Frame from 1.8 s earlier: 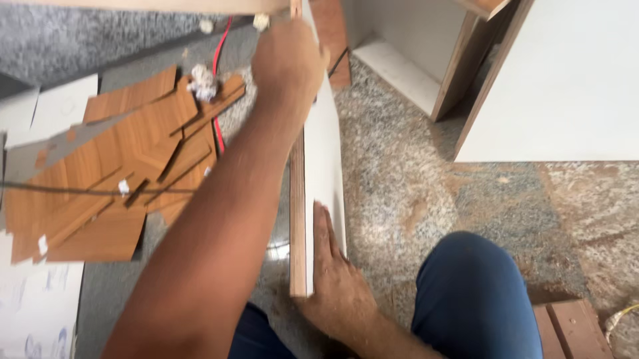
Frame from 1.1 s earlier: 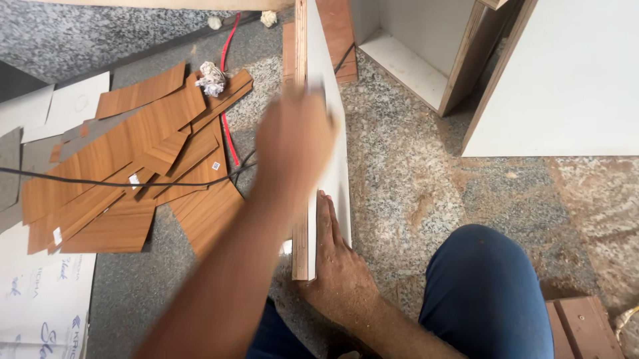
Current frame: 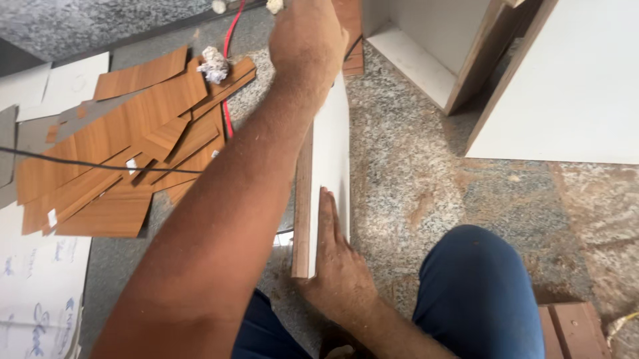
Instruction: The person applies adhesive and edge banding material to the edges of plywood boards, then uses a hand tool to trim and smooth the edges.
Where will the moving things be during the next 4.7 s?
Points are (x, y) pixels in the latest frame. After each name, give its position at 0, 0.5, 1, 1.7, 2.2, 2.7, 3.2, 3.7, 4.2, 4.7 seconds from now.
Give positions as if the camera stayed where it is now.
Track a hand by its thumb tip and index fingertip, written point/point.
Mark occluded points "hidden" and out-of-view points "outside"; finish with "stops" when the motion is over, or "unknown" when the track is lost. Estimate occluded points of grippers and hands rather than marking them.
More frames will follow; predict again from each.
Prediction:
white laminated plywood board: (324, 150) (321, 163) (315, 156) (314, 159) (311, 32) (314, 107) (327, 144) (315, 97) (308, 106) (315, 101)
small blue and red hand plane: hidden hidden hidden hidden (305, 51) (308, 19) (302, 97) (293, 205) (285, 202) (291, 156)
right hand: (298, 264)/(333, 188) (319, 289)/(306, 243) (298, 260)/(338, 188) (310, 253)/(336, 180) (281, 238)/(312, 173) (311, 221)/(348, 164) (290, 235)/(318, 165) (311, 226)/(322, 177) (301, 216)/(332, 154) (297, 214)/(298, 175)

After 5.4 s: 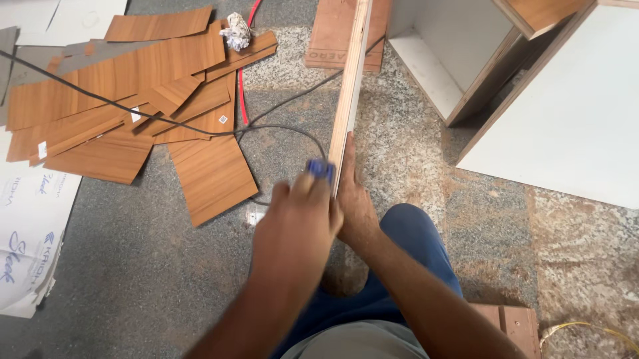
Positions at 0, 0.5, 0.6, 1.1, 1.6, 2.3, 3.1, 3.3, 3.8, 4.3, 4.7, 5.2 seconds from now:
white laminated plywood board: (349, 95) (350, 96) (348, 105) (353, 102) (358, 100) (350, 102) (360, 106) (362, 111) (350, 119) (353, 106) (353, 94) (355, 110)
small blue and red hand plane: (316, 182) (334, 155) (327, 195) (337, 149) (340, 107) (326, 166) (343, 119) (349, 84) (345, 80) (342, 76) (329, 140) (344, 64)
left hand: (334, 200)/(319, 192) (357, 172)/(338, 149) (350, 207)/(337, 178) (355, 168)/(341, 149) (357, 128)/(342, 112) (343, 182)/(330, 162) (350, 136)/(342, 123) (356, 104)/(347, 88) (359, 56)/(350, 50) (352, 100)/(339, 91) (342, 161)/(335, 145) (356, 87)/(341, 81)
right hand: (321, 190)/(343, 147) (324, 192)/(333, 166) (327, 197)/(348, 160) (321, 198)/(347, 147) (318, 202)/(347, 145) (319, 199)/(347, 144) (316, 203)/(345, 149) (315, 205)/(352, 150) (314, 214)/(350, 157) (315, 216)/(347, 161) (320, 212)/(351, 153) (313, 213)/(352, 149)

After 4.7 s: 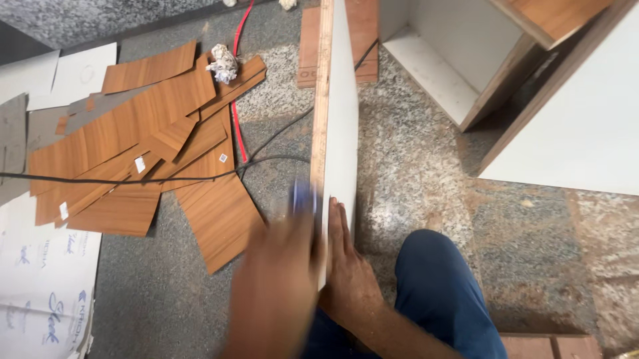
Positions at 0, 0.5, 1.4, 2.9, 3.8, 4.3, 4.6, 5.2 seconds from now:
white laminated plywood board: (332, 140) (334, 161) (331, 162) (338, 158) (315, 153) (315, 164) (317, 169) (313, 155)
small blue and red hand plane: (302, 211) (310, 118) (301, 263) (319, 101) (262, 258) (276, 293) (283, 284) (284, 268)
left hand: (320, 234)/(309, 216) (328, 141)/(311, 135) (328, 282)/(312, 268) (332, 113)/(319, 103) (252, 228)/(270, 229) (269, 269)/(283, 267) (279, 261)/(293, 258) (283, 245)/(293, 245)
right hand: (311, 278)/(338, 206) (302, 282)/(336, 205) (319, 260)/(337, 207) (315, 288)/(333, 218) (307, 306)/(293, 255) (311, 296)/(302, 260) (308, 297)/(301, 273) (320, 277)/(310, 221)

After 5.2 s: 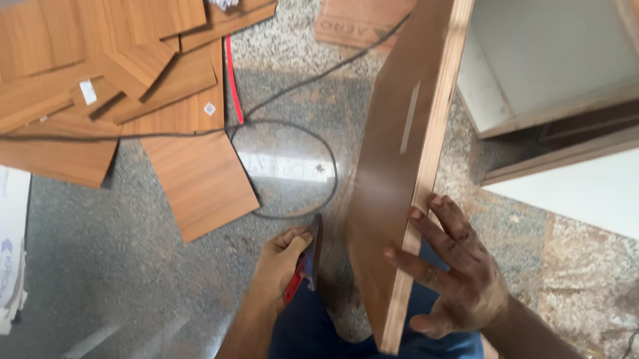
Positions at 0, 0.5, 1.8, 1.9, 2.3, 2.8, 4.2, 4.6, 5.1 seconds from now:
white laminated plywood board: (404, 170) (403, 136) (452, 154) (455, 192) (427, 263) (428, 244) (396, 203) (408, 204) (395, 210)
small blue and red hand plane: (308, 259) (304, 239) (292, 321) (297, 326) (300, 339) outside outside (395, 263) (389, 174)
left hand: (307, 235)/(316, 234) (303, 215)/(313, 213) (286, 304)/(292, 289) (289, 307)/(294, 292) (293, 324)/(303, 308) (291, 349)/(300, 324) outside (413, 285)/(394, 266) (402, 202)/(391, 180)
right hand: (419, 326)/(390, 248) (406, 204)/(406, 142) outside outside/(556, 70) outside outside/(379, 336) (348, 331)/(392, 257) (340, 330)/(382, 275) (336, 326)/(381, 269)

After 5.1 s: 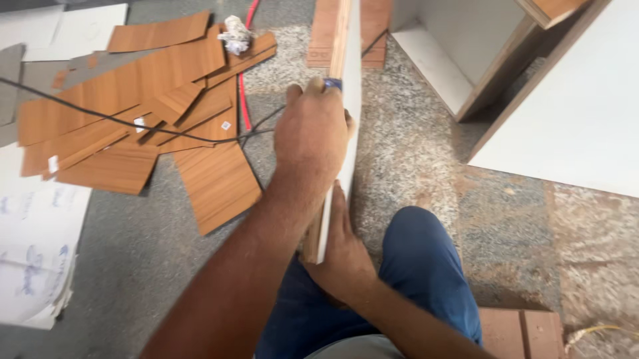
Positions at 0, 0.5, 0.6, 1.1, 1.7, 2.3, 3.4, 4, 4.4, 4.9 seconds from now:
white laminated plywood board: (344, 135) (343, 119) (345, 110) (336, 129) (337, 134) (337, 135) (343, 135) (350, 138) (352, 146) (353, 143)
small blue and red hand plane: (329, 97) (319, 142) (330, 96) (294, 246) (295, 249) (295, 245) (323, 199) (332, 191) (340, 106) (336, 137)
left hand: (343, 120)/(333, 103) (332, 163)/(331, 144) (343, 129)/(329, 115) (316, 257)/(311, 225) (318, 258)/(306, 235) (321, 250)/(311, 220) (336, 221)/(327, 197) (346, 208)/(337, 188) (355, 128)/(342, 112) (353, 160)/(335, 153)
right hand: (305, 241)/(337, 183) (292, 253)/(334, 190) (288, 255)/(339, 189) (303, 248)/(343, 181) (303, 243)/(342, 180) (299, 245)/(344, 183) (308, 243)/(328, 188) (306, 240)/(328, 185) (301, 247)/(337, 186) (303, 255)/(338, 188)

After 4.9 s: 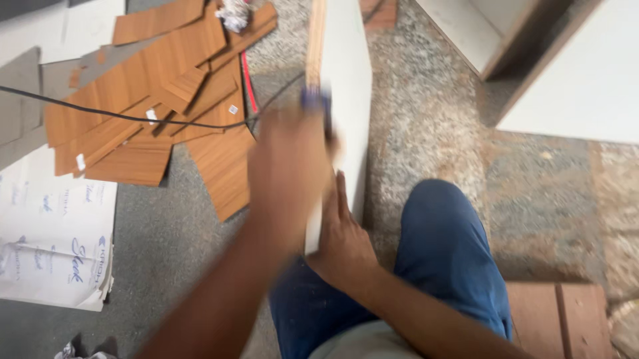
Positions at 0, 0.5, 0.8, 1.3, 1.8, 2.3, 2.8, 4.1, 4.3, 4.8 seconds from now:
white laminated plywood board: (341, 115) (337, 111) (346, 106) (349, 106) (341, 80) (344, 89) (342, 77) (328, 91) (344, 100) (336, 103)
small blue and red hand plane: (315, 112) (307, 195) (315, 99) (321, 87) (325, 98) (321, 144) (319, 180) (302, 208) (330, 56) (314, 232)
left hand: (336, 135)/(316, 130) (330, 195)/(312, 190) (331, 139)/(312, 120) (340, 116)/(323, 103) (343, 131)/(326, 111) (339, 156)/(326, 142) (342, 182)/(324, 167) (330, 205)/(316, 181) (343, 88)/(331, 68) (340, 230)/(323, 199)
right hand: (301, 241)/(329, 168) (308, 231)/(319, 163) (298, 233)/(330, 160) (300, 239)/(336, 168) (300, 229)/(325, 169) (305, 238)/(331, 177) (308, 240)/(312, 188) (309, 235)/(326, 178) (308, 233)/(341, 166) (317, 226)/(338, 170)

